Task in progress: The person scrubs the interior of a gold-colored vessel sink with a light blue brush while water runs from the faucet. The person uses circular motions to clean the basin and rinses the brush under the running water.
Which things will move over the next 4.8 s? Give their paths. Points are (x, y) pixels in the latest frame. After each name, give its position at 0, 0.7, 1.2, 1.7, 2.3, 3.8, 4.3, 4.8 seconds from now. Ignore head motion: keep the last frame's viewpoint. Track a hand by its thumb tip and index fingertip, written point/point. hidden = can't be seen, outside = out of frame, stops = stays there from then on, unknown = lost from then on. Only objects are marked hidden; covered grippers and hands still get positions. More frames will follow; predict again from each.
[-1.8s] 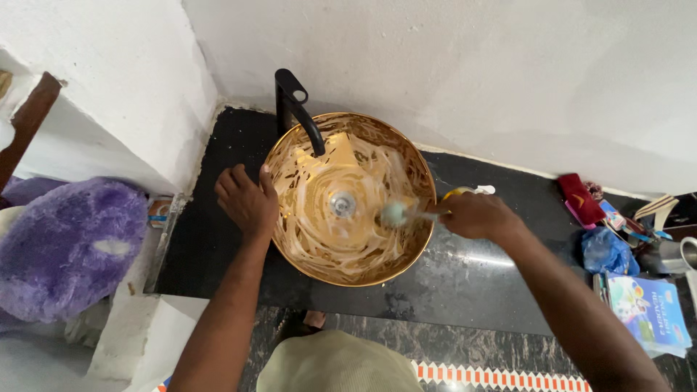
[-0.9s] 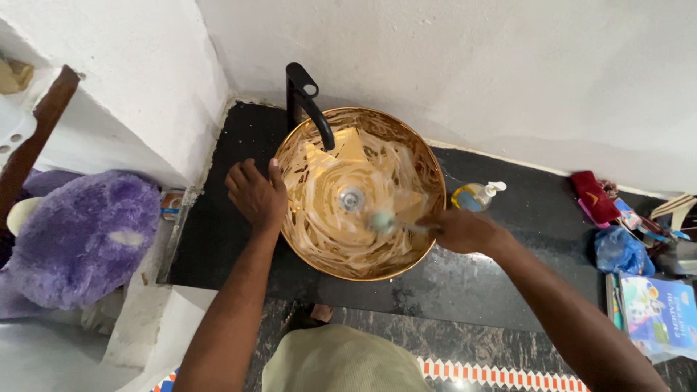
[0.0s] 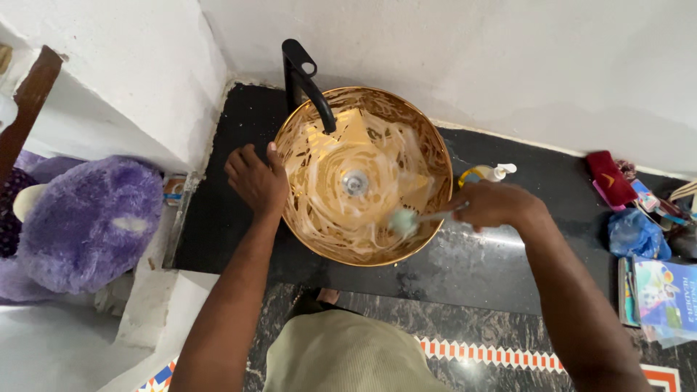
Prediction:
light blue scrub brush: (427, 217) (379, 238) (375, 227) (358, 228) (340, 217) (329, 152) (302, 195) (309, 206)
left hand: (272, 147)/(253, 148) (275, 147)/(254, 148) (271, 144)/(249, 145) (263, 145)/(247, 146) (259, 145)/(245, 146) (254, 150)/(247, 153) (250, 149)/(247, 151) (248, 149)/(245, 152)
right hand: (457, 218)/(447, 213) (421, 234)/(410, 230) (414, 223)/(401, 220) (388, 227)/(379, 218) (372, 221)/(364, 215) (340, 181)/(344, 166) (325, 218)/(327, 202) (327, 243)/(325, 210)

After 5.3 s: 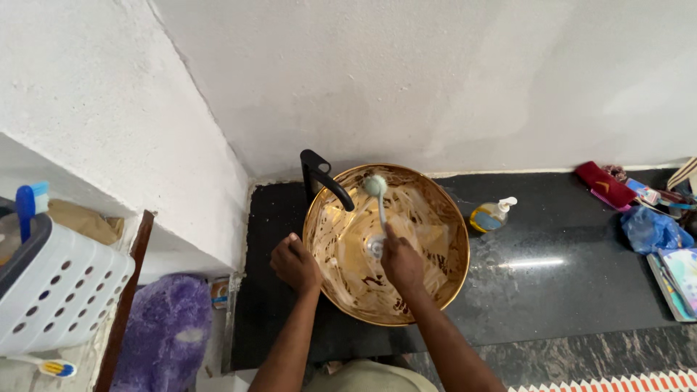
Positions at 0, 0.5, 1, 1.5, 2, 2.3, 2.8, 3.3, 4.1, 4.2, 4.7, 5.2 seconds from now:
light blue scrub brush: (380, 206) (372, 216) (374, 210) (381, 208) (405, 223) (428, 210) (415, 204) (417, 209) (406, 206) (398, 206) (415, 195) (408, 198)
left hand: (294, 236)/(292, 240) (295, 235)/(291, 239) (294, 234)/(290, 239) (295, 235)/(292, 239) (295, 236)/(292, 241) (295, 236)/(291, 241) (296, 237)/(293, 242) (349, 230)/(342, 229) (465, 381)/(464, 374) (470, 381)/(465, 374) (331, 238)/(313, 232) (322, 240)/(299, 231)
right hand: (382, 244)/(385, 224) (381, 246)/(380, 227) (377, 235)/(383, 221) (385, 241)/(389, 222) (414, 244)/(412, 228) (441, 248)/(432, 225) (433, 235)/(424, 216) (433, 242)/(425, 223) (422, 236)/(419, 219) (415, 235)/(412, 218) (423, 228)/(426, 212) (410, 232)/(416, 218)

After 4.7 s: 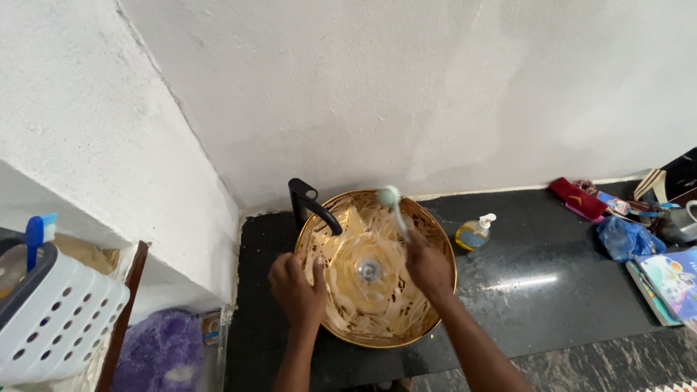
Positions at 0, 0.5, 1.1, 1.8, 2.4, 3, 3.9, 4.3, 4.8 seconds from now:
light blue scrub brush: (397, 215) (392, 218) (362, 224) (349, 226) (341, 261) (323, 294) (337, 283) (341, 282) (403, 317)
left hand: (318, 260)/(300, 256) (310, 264)/(287, 257) (305, 264)/(286, 259) (292, 271)/(280, 268) (281, 275)/(278, 276) (270, 283)/(272, 284) (284, 304)/(293, 301) (282, 307)/(293, 304) (284, 269)/(284, 276)
right hand: (408, 246)/(409, 230) (396, 251)/(401, 237) (361, 252)/(371, 240) (346, 254)/(357, 241) (336, 268)/(347, 253) (341, 323)/(340, 304) (366, 300)/(358, 287) (369, 299)/(360, 283) (438, 312)/(428, 311)

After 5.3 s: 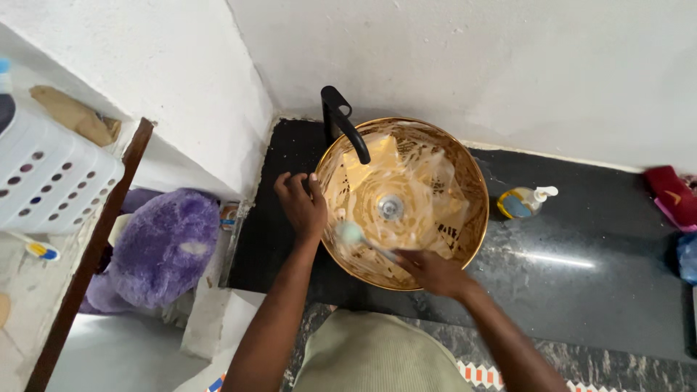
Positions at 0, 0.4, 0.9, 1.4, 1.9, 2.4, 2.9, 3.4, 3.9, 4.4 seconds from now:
light blue scrub brush: (372, 246) (430, 256) (366, 194) (425, 262) (403, 259) (436, 237) (449, 229) (459, 229) (427, 269) (414, 262)
right hand: (397, 258)/(393, 250) (448, 287)/(454, 263) (379, 216)/(383, 206) (443, 279)/(440, 274) (424, 273)/(424, 276) (453, 255)/(454, 257) (472, 242)/(472, 242) (490, 241)/(498, 250) (453, 274)/(446, 266) (441, 271)/(437, 264)

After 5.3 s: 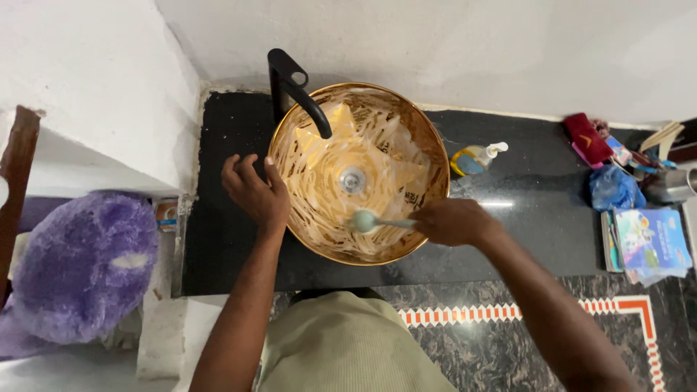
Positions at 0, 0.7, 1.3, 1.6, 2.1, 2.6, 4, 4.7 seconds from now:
light blue scrub brush: (388, 222) (371, 225) (363, 231) (327, 167) (326, 180) (357, 236) (323, 203) (407, 169)
right hand: (413, 226)/(410, 219) (405, 227)/(398, 216) (402, 233)/(394, 224) (353, 187)/(350, 175) (352, 198)/(350, 187) (394, 250)/(382, 230) (346, 228)/(343, 212) (417, 202)/(415, 180)

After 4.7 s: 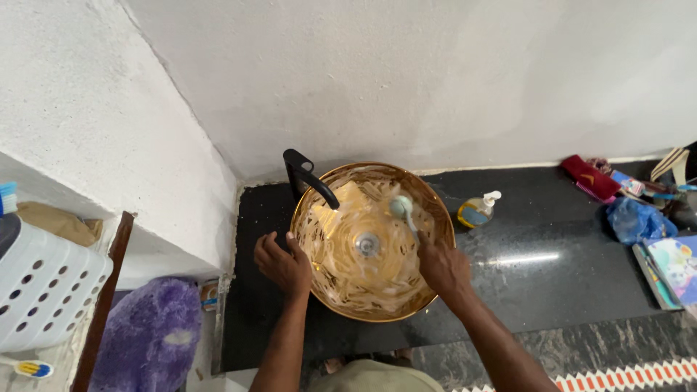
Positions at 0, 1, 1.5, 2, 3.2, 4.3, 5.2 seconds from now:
light blue scrub brush: (411, 221) (352, 229) (367, 263) (357, 240) (363, 284) (360, 217) (363, 273)
left hand: (290, 235)/(273, 233) (301, 236)/(286, 224) (308, 173)/(299, 151) (322, 163)/(313, 150) (309, 180)/(298, 163) (310, 239)/(291, 227) (311, 241)/(294, 231)
right hand: (425, 249)/(420, 230) (369, 250)/(366, 236) (393, 292)/(388, 271) (387, 277)/(381, 256) (389, 300)/(379, 280) (368, 243)/(373, 223) (384, 286)/(378, 270)

